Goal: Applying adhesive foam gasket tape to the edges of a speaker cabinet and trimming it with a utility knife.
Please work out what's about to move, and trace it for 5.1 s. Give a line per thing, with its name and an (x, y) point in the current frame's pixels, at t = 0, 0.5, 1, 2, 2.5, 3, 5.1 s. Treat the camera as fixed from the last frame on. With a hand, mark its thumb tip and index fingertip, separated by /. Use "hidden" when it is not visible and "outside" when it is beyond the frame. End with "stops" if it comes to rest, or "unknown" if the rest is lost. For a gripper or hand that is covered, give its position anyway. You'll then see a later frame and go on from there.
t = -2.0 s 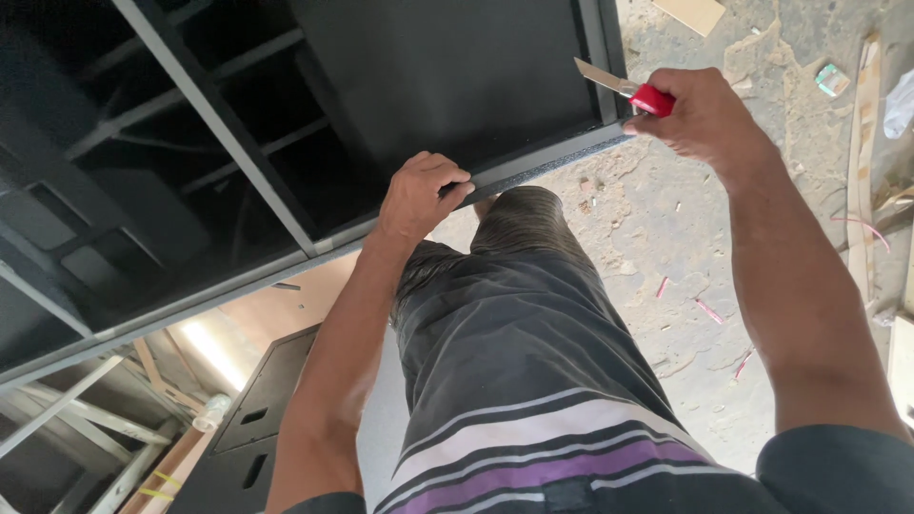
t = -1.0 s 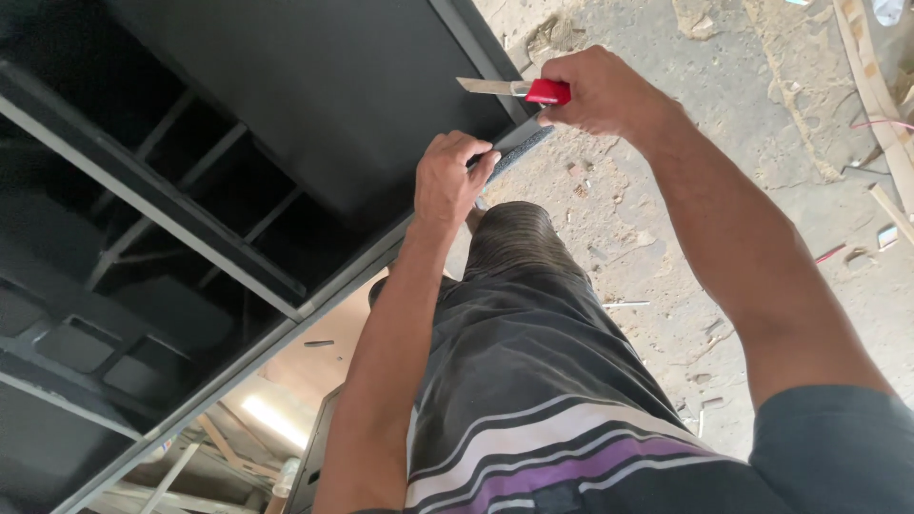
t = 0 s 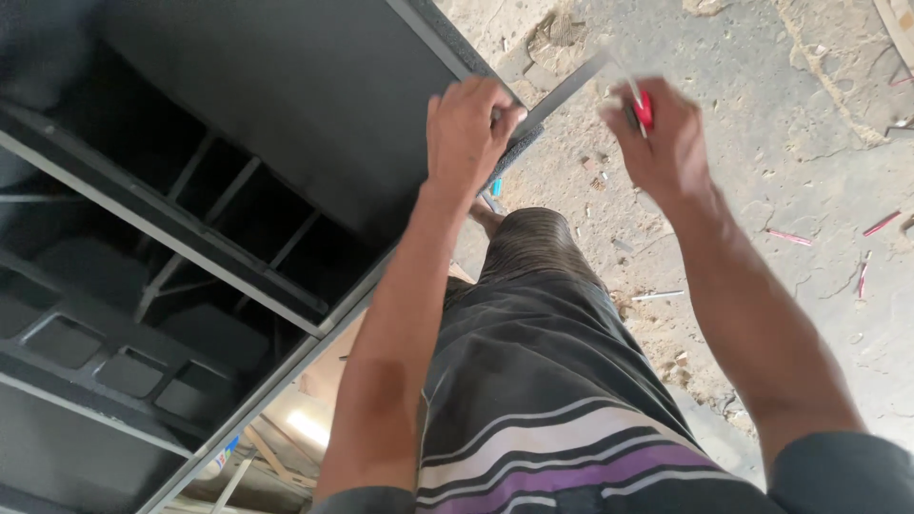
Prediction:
red utility knife: (641, 104) (546, 183) (542, 178) (542, 176) (542, 173) (541, 173) (576, 207)
short gray foam tape strip: (557, 94) (585, 87) (577, 84) (572, 88) (573, 87) (570, 83) (441, 134)
left hand: (513, 109)/(502, 118) (549, 121)/(539, 114) (548, 117)/(536, 111) (543, 128)/(531, 130) (551, 125)/(530, 130) (549, 122)/(534, 126) (459, 202)/(447, 191)
right hand: (609, 104)/(619, 100) (551, 207)/(555, 170) (548, 203)/(551, 164) (551, 198)/(555, 164) (553, 194)/(554, 158) (552, 190)/(556, 158) (576, 224)/(586, 212)

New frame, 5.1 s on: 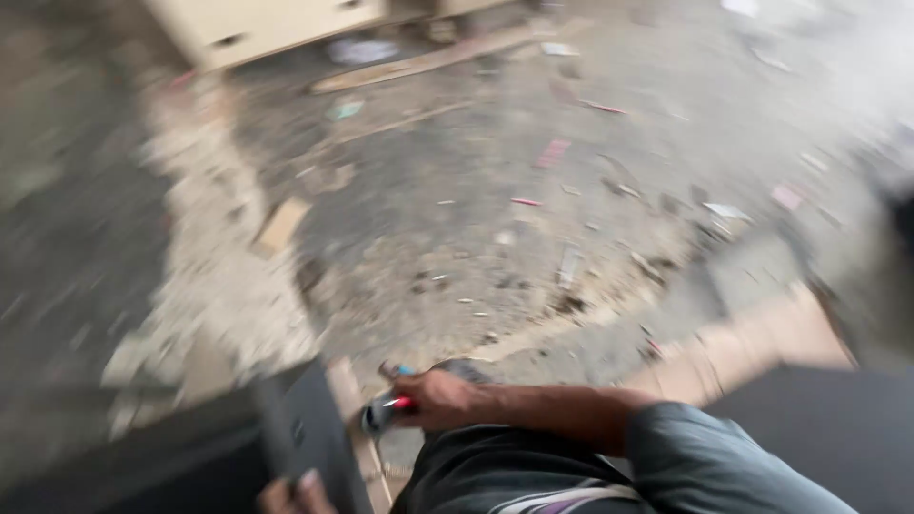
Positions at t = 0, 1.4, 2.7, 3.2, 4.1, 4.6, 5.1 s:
red utility knife: (391, 407) outside (379, 118) (159, 134) outside outside outside
short gray foam tape strip: (277, 428) outside hidden hidden hidden hidden hidden
long gray foam tape strip: hidden outside (26, 157) (53, 155) outside outside outside
left hand: (325, 476)/(314, 473) outside (248, 442)/(226, 423) (81, 269)/(51, 244) outside outside outside
right hand: (404, 420)/(403, 400) outside (357, 167)/(373, 167) (175, 200)/(171, 150) outside outside outside

